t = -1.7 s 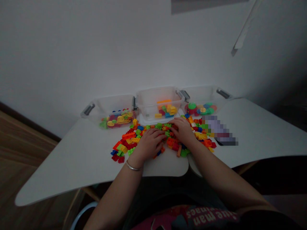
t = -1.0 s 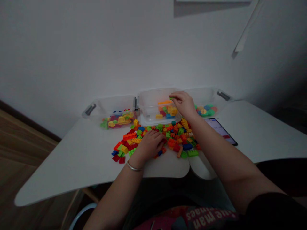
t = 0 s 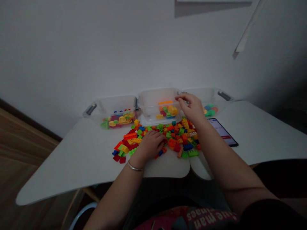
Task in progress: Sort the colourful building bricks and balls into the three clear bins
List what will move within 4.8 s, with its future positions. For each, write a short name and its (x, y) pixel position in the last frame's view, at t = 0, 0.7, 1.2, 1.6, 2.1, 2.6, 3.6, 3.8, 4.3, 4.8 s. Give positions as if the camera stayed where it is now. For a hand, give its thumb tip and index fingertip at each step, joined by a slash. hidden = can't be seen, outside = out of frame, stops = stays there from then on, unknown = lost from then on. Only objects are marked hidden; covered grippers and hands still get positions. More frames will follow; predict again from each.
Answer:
long yellow brick: (185, 122) (185, 120) (186, 121) (185, 121) (186, 119) (190, 119) (161, 131) (159, 132) (167, 101) (169, 111)
left hand: (164, 143)/(166, 141) (164, 142)/(167, 141) (165, 143)/(168, 141) (165, 142)/(168, 141) (165, 142)/(167, 141) (164, 142)/(167, 140) (158, 135)/(157, 128) (157, 135)/(156, 129) (152, 133)/(154, 127) (153, 135)/(156, 132)
right hand: (180, 100)/(174, 100) (186, 123)/(186, 117) (185, 123)/(187, 119) (185, 124)/(185, 118) (187, 121)/(187, 116) (191, 118)/(190, 113) (167, 134)/(161, 126) (163, 132)/(161, 126) (171, 102)/(168, 99) (166, 102)/(167, 108)

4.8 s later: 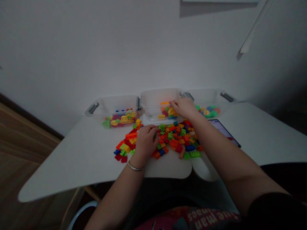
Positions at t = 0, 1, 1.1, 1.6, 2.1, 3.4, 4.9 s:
long yellow brick: (172, 111) (154, 117) stops
small orange brick: hidden (198, 121) (197, 121) (197, 122) (197, 120) (176, 100) hidden
right hand: (170, 102)/(171, 108) (196, 121)/(196, 119) (195, 122)/(196, 119) (195, 123)/(196, 119) (194, 121)/(194, 118) (171, 101)/(169, 99) (178, 128)/(173, 126)

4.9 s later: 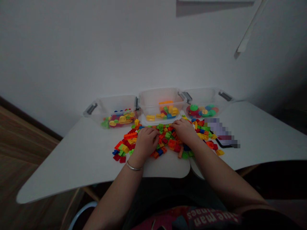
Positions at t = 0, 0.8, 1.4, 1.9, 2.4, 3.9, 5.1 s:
red-orange brick: (171, 128) (171, 128) (170, 128) (162, 132) (161, 133) (170, 113) (170, 113)
left hand: (157, 136)/(160, 136) (158, 136)/(160, 136) (158, 136)/(160, 135) (161, 136)/(160, 129) (159, 136)/(159, 131) (157, 135)/(158, 136) (158, 135)/(160, 135)
right hand: (174, 128)/(170, 127) (175, 127)/(170, 126) (174, 128)/(169, 123) (167, 132)/(161, 130) (165, 130)/(163, 128) (176, 102)/(171, 103) (188, 122)/(187, 117)

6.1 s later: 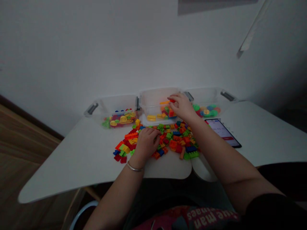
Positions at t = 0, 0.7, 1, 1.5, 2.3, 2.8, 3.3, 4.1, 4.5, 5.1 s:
small red brick: (172, 100) (167, 110) (167, 110) (167, 110) (167, 110) (167, 110) (167, 110) hidden hidden hidden
flat orange brick: hidden hidden hidden (188, 131) (187, 131) (190, 111) (172, 100) hidden hidden hidden
right hand: (171, 102)/(167, 99) (166, 106)/(165, 105) (176, 110)/(171, 108) (182, 130)/(181, 125) (182, 129)/(180, 125) (190, 112)/(186, 109) (171, 103)/(166, 98) (169, 107)/(165, 102) (176, 126)/(173, 125) (180, 132)/(177, 130)

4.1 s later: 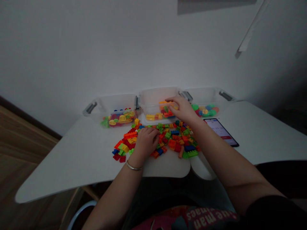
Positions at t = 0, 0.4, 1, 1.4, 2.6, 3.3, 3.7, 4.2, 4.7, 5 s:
blue brick: (175, 132) (175, 132) (175, 132) (175, 131) (166, 108) stops
large orange brick: (172, 144) (172, 144) (172, 144) (172, 144) (172, 144) (172, 144) (172, 144) (174, 141) (176, 132) (180, 124)
right hand: (169, 106)/(165, 101) (175, 125)/(172, 124) (179, 131)/(176, 129) (176, 131)/(175, 129) (167, 102)/(165, 104) (170, 104)/(166, 102) (178, 119)/(173, 117) (170, 145)/(170, 139) (174, 134)/(171, 129) (177, 126)/(178, 121)

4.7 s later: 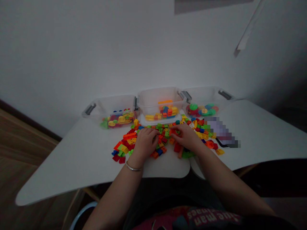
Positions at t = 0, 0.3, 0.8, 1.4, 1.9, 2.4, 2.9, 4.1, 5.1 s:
large orange brick: (174, 132) (178, 124) (180, 91) (163, 106) (159, 110) stops
yellow brick: hidden hidden hidden hidden hidden hidden (172, 137) (162, 136) (158, 122)
left hand: (158, 135)/(159, 135) (158, 135)/(159, 136) (157, 136)/(159, 136) (157, 136)/(159, 136) (158, 136)/(159, 136) (158, 136)/(159, 136) (157, 136)/(159, 136) (162, 139)/(161, 135) (158, 124)/(158, 119)
right hand: (172, 134)/(170, 129) (175, 127)/(176, 122) (176, 96)/(172, 93) (162, 106)/(161, 104) (168, 104)/(163, 103) (169, 137)/(169, 130) (171, 139)/(169, 130) (165, 140)/(163, 139) (184, 142)/(181, 141)

